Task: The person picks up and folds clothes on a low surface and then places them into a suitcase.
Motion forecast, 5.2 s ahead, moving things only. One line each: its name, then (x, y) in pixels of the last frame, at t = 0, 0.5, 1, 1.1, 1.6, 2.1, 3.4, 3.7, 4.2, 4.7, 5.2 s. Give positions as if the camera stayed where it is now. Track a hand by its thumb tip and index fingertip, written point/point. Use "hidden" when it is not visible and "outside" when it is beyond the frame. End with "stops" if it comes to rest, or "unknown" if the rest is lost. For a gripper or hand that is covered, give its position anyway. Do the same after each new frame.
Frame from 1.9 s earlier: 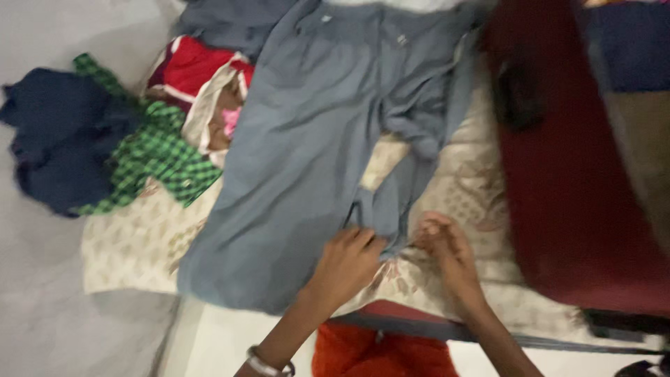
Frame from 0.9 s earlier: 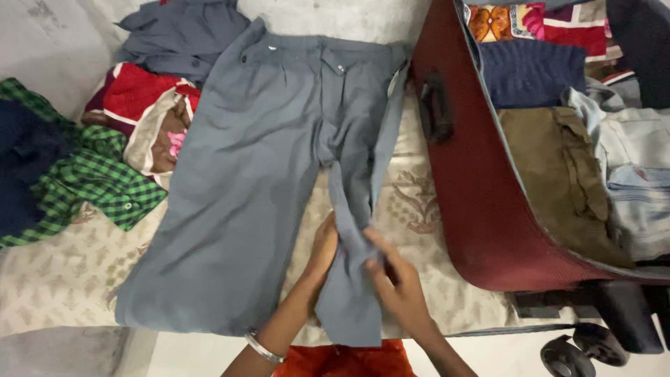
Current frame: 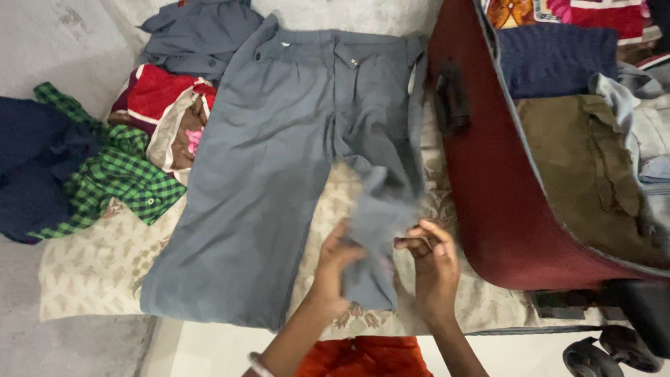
grey trousers: (304, 157) (316, 159) (336, 189) (336, 190) (304, 180) (285, 168) (315, 171) (342, 187) (339, 184) (343, 184) (348, 226)
left hand: (358, 241)/(374, 235) (355, 264)/(363, 255) (331, 361)/(324, 355) (320, 362)/(307, 366) (201, 206)/(183, 197) (187, 206)/(164, 199) (286, 305)/(303, 283) (365, 264)/(381, 244) (378, 261)/(379, 241) (317, 288)/(320, 280) (351, 315)/(350, 297)
right hand: (438, 248)/(422, 227) (382, 316)/(388, 310) outside outside/(476, 367) (261, 176)/(263, 157) (225, 47)/(246, 54) (306, 22)/(304, 14) (345, 62)/(342, 55) (339, 61)/(347, 59) (339, 69)/(352, 45) (333, 201)/(350, 177)

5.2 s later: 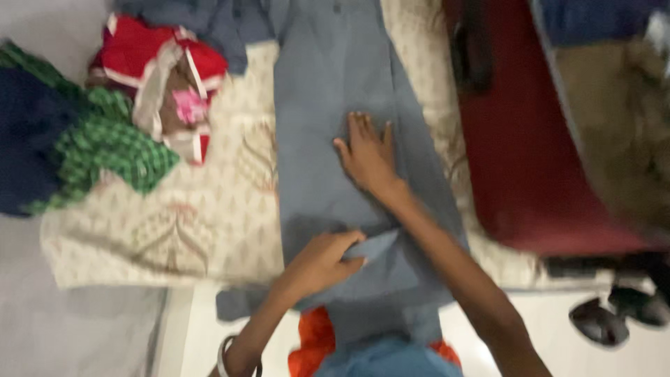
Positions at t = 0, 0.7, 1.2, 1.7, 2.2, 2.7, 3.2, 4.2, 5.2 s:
grey trousers: (356, 168) (371, 161) (369, 165) (375, 165) (379, 186) (371, 166) (361, 142) (353, 144) (337, 128)
left hand: (365, 258)/(363, 241) (430, 180)/(402, 180) (455, 154)/(439, 169) (450, 156)/(436, 173) (437, 157)/(430, 157) (306, 131)/(302, 120) (314, 117)/(285, 89) (262, 102)/(257, 76) outside
right hand: (338, 141)/(354, 113) (404, 275)/(421, 233) (406, 313)/(448, 272) (397, 357)/(408, 357) (473, 342)/(484, 344) (374, 202)/(379, 174) (362, 126)/(361, 133) (359, 54)/(377, 42) outside

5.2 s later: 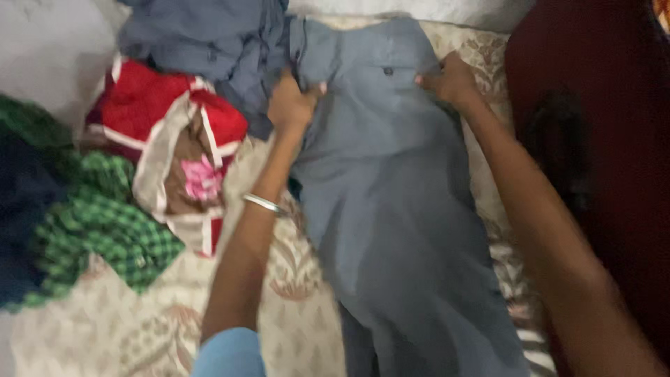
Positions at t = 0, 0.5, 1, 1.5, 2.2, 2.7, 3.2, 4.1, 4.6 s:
grey trousers: (393, 220) (408, 185) (414, 196) (440, 229) (476, 341) (471, 332) (453, 327) (407, 142) (407, 142)
left hand: (320, 88)/(289, 77) (318, 20)/(307, 5) (328, 52)/(322, 38) (369, 149)/(361, 130) (360, 258)/(366, 249) (400, 284)/(393, 274) (384, 276)/(381, 268) (365, 125)/(388, 172) (349, 100)/(365, 162)
right hand: (417, 80)/(443, 65) (431, 33)/(447, 23) (412, 44)/(421, 39) (404, 128)/(423, 108) (424, 235)/(424, 208) (424, 272)/(422, 239) (416, 263)/(412, 236) (528, 115)/(468, 154) (471, 114)/(425, 161)

